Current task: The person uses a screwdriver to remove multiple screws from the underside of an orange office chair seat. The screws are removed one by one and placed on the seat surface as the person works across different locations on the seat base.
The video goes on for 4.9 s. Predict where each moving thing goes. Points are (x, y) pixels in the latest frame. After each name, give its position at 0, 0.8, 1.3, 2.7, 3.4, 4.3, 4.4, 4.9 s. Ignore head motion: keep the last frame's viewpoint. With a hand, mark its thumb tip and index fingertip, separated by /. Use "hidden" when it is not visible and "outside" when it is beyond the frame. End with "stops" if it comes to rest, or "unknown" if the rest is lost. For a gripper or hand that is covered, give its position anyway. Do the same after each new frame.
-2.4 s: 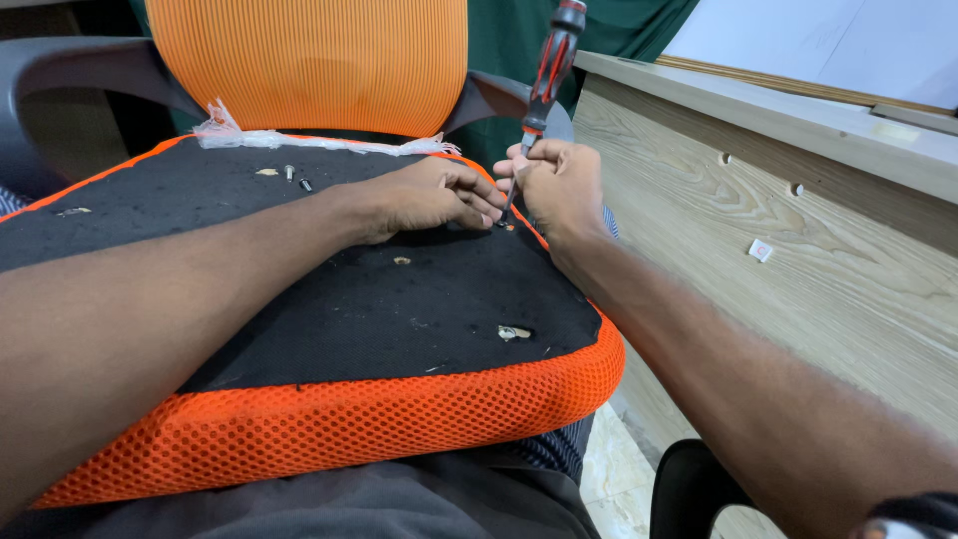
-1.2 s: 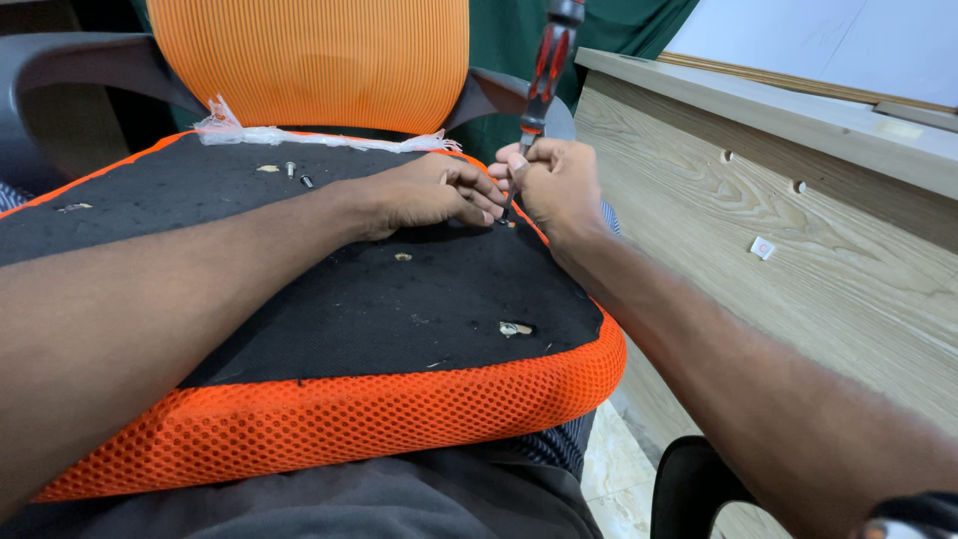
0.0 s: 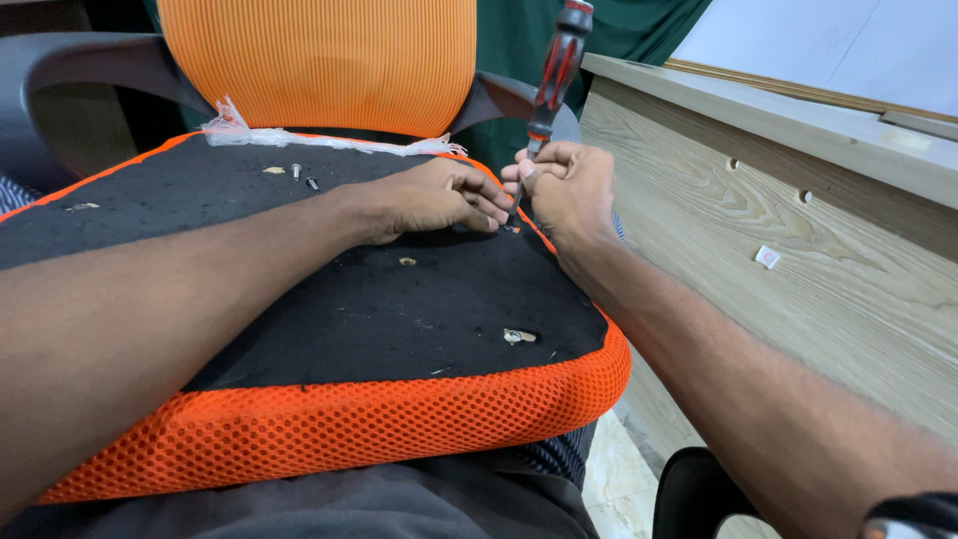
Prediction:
left hand: (492, 226)/(510, 210) (490, 230)/(508, 212) (490, 228)/(508, 212) (491, 229)/(510, 213) (520, 213)/(510, 213) (515, 217)/(515, 213) stops
right hand: (524, 160)/(519, 163) (509, 166)/(526, 170) (517, 172)/(534, 177) (548, 131)/(541, 141) (524, 133)/(556, 147) (544, 106)/(536, 100) (532, 112)/(526, 101) (525, 112)/(525, 113)

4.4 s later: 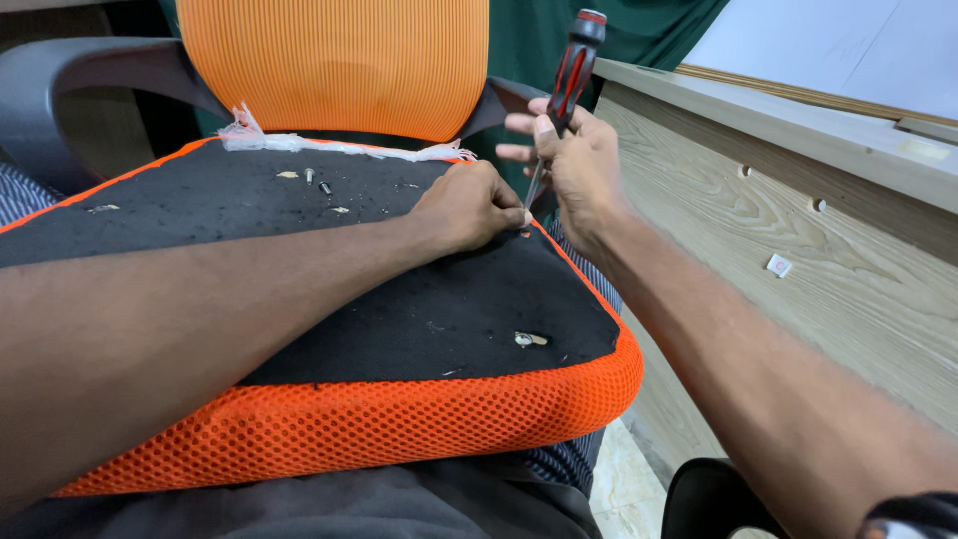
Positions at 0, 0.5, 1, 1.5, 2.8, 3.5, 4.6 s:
red and black screwdriver: (560, 112) (559, 120) (558, 117) (550, 122) (544, 157) (535, 162) (434, 205)
dark metal screw: (524, 223) (524, 225) (525, 231) hidden (426, 197) stops
left hand: (523, 219)/(521, 216) (518, 221)/(517, 223) (522, 225)/(515, 227) (494, 226)/(499, 218) (398, 189)/(364, 169) (309, 181)/(310, 172) (296, 158)/(278, 155)
right hand: (542, 117)/(536, 107) (535, 117)/(534, 118) (541, 130)/(540, 120) (521, 124)/(540, 111) (514, 173)/(509, 174) (506, 182)/(502, 180) (425, 232)/(433, 215)

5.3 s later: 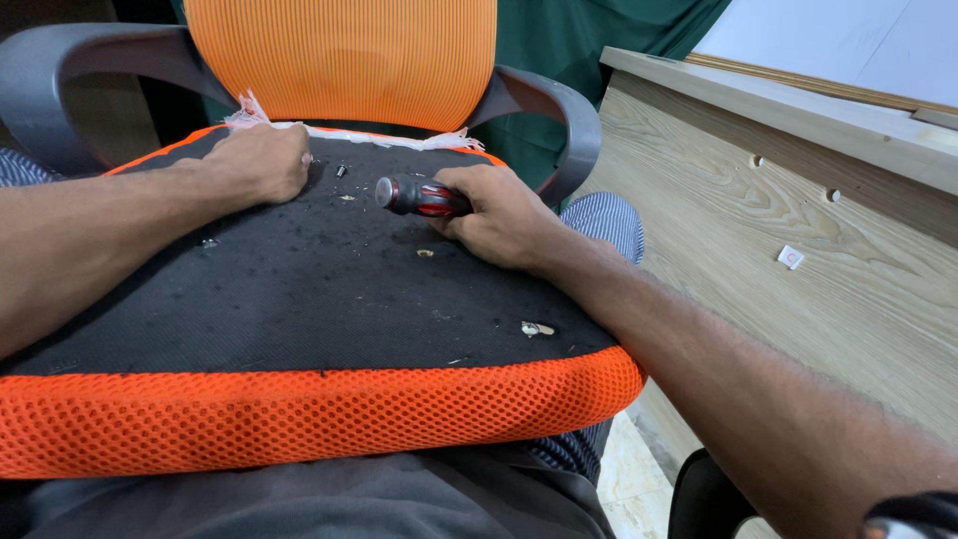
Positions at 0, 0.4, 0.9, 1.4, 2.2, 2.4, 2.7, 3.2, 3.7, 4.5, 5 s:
red and black screwdriver: (442, 199) (453, 181) (566, 124) (571, 125) (569, 129) (565, 128) (564, 127) (562, 126) (578, 126) (539, 119) (514, 126)
silver screw: hidden hidden hidden (409, 180) (428, 244) (423, 245) (432, 243) (433, 239) stops
left hand: (304, 157)/(289, 153) (336, 159)/(329, 160) (429, 198)/(434, 175) (404, 190)/(410, 186) (432, 254)/(430, 243) (427, 251)/(430, 244) (436, 245)/(447, 230) (430, 259)/(446, 243) (432, 250)/(440, 236) (429, 254)/(435, 243) (436, 253)/(436, 246)
right hand: (444, 225)/(440, 220) (451, 200)/(449, 195) (540, 91)/(536, 135) (547, 95)/(549, 128) (537, 125)/(552, 131) (533, 123)/(548, 129) (530, 122)/(544, 131) (531, 124)/(545, 128) (555, 106)/(560, 134) (498, 148)/(506, 142) (476, 159)/(490, 136)

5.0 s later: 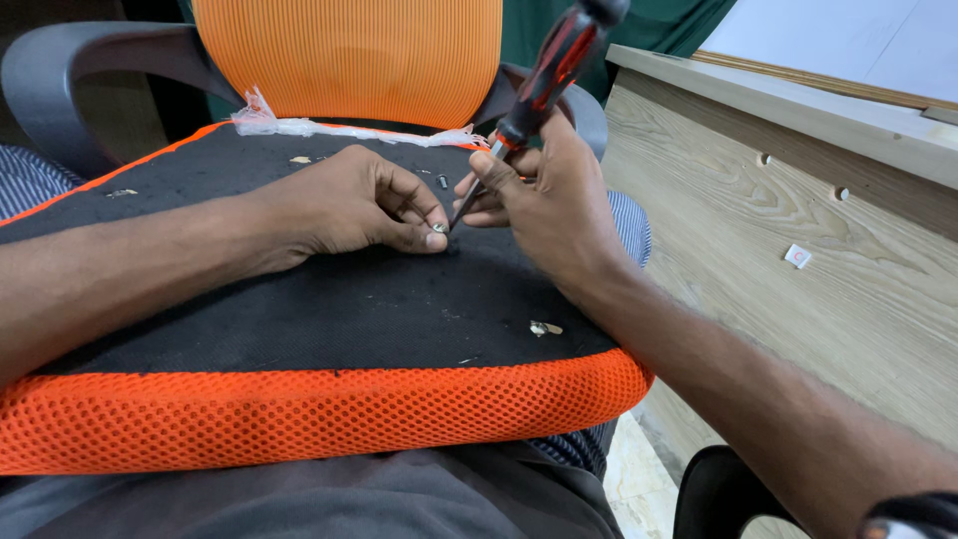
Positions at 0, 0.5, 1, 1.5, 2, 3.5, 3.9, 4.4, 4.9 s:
red and black screwdriver: (521, 121) (527, 111) (529, 111) (522, 112) (513, 103) (479, 108) (496, 108) (503, 110) (493, 111)
left hand: (440, 249)/(441, 242) (438, 253)/(439, 247) (438, 254)/(436, 247) (438, 254)/(439, 248) (438, 254)/(436, 249) (433, 259)/(426, 254) (436, 251)/(432, 243) (436, 247)/(430, 234) (432, 244)/(431, 227)
right hand: (482, 154)/(496, 132) (497, 134)/(509, 116) (489, 136)/(507, 117) (487, 138)/(504, 116) (467, 146)/(480, 117) (437, 175)/(453, 174) (451, 174)/(450, 156) (450, 163)/(450, 162) (438, 168)/(463, 164)

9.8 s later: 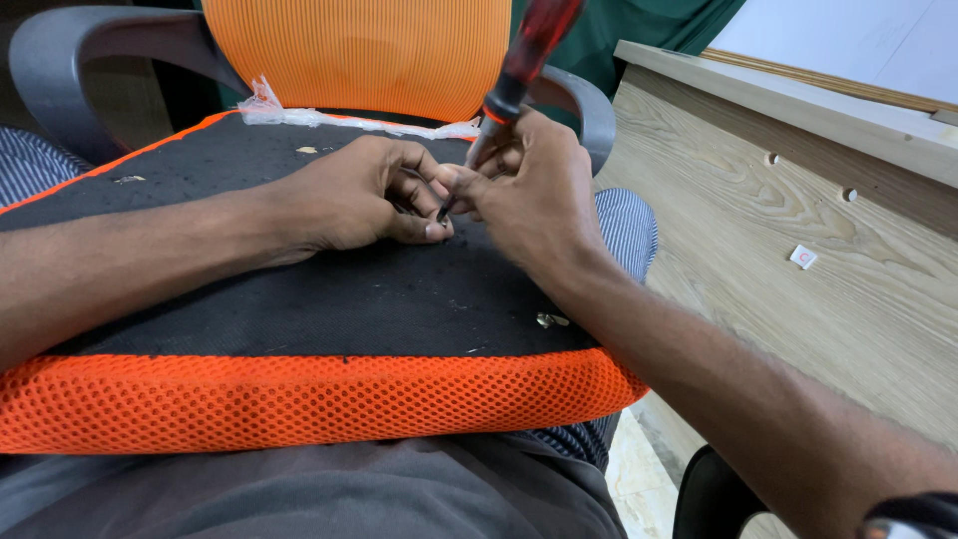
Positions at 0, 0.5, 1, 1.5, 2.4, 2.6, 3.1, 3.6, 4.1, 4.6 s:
red and black screwdriver: (506, 99) (499, 101) (514, 98) (518, 96) (510, 95) (507, 93) (495, 90) (489, 89) (507, 97) (497, 93)
left hand: (437, 230)/(443, 204) (441, 238)/(439, 214) (437, 243)/(451, 226) (442, 243)/(437, 241) (447, 245)/(441, 244) (446, 247)/(439, 244) (448, 250)/(445, 247) (448, 249)/(442, 250) (449, 244)/(438, 249) (449, 243)/(418, 251)
right hand: (455, 170)/(477, 158) (448, 166)/(453, 164) (455, 157)/(457, 154) (459, 153)/(458, 155) (465, 156)/(463, 147) (464, 162)/(467, 152) (449, 167)/(460, 163) (447, 174)/(467, 173) (450, 170)/(469, 160) (457, 161)/(463, 146)

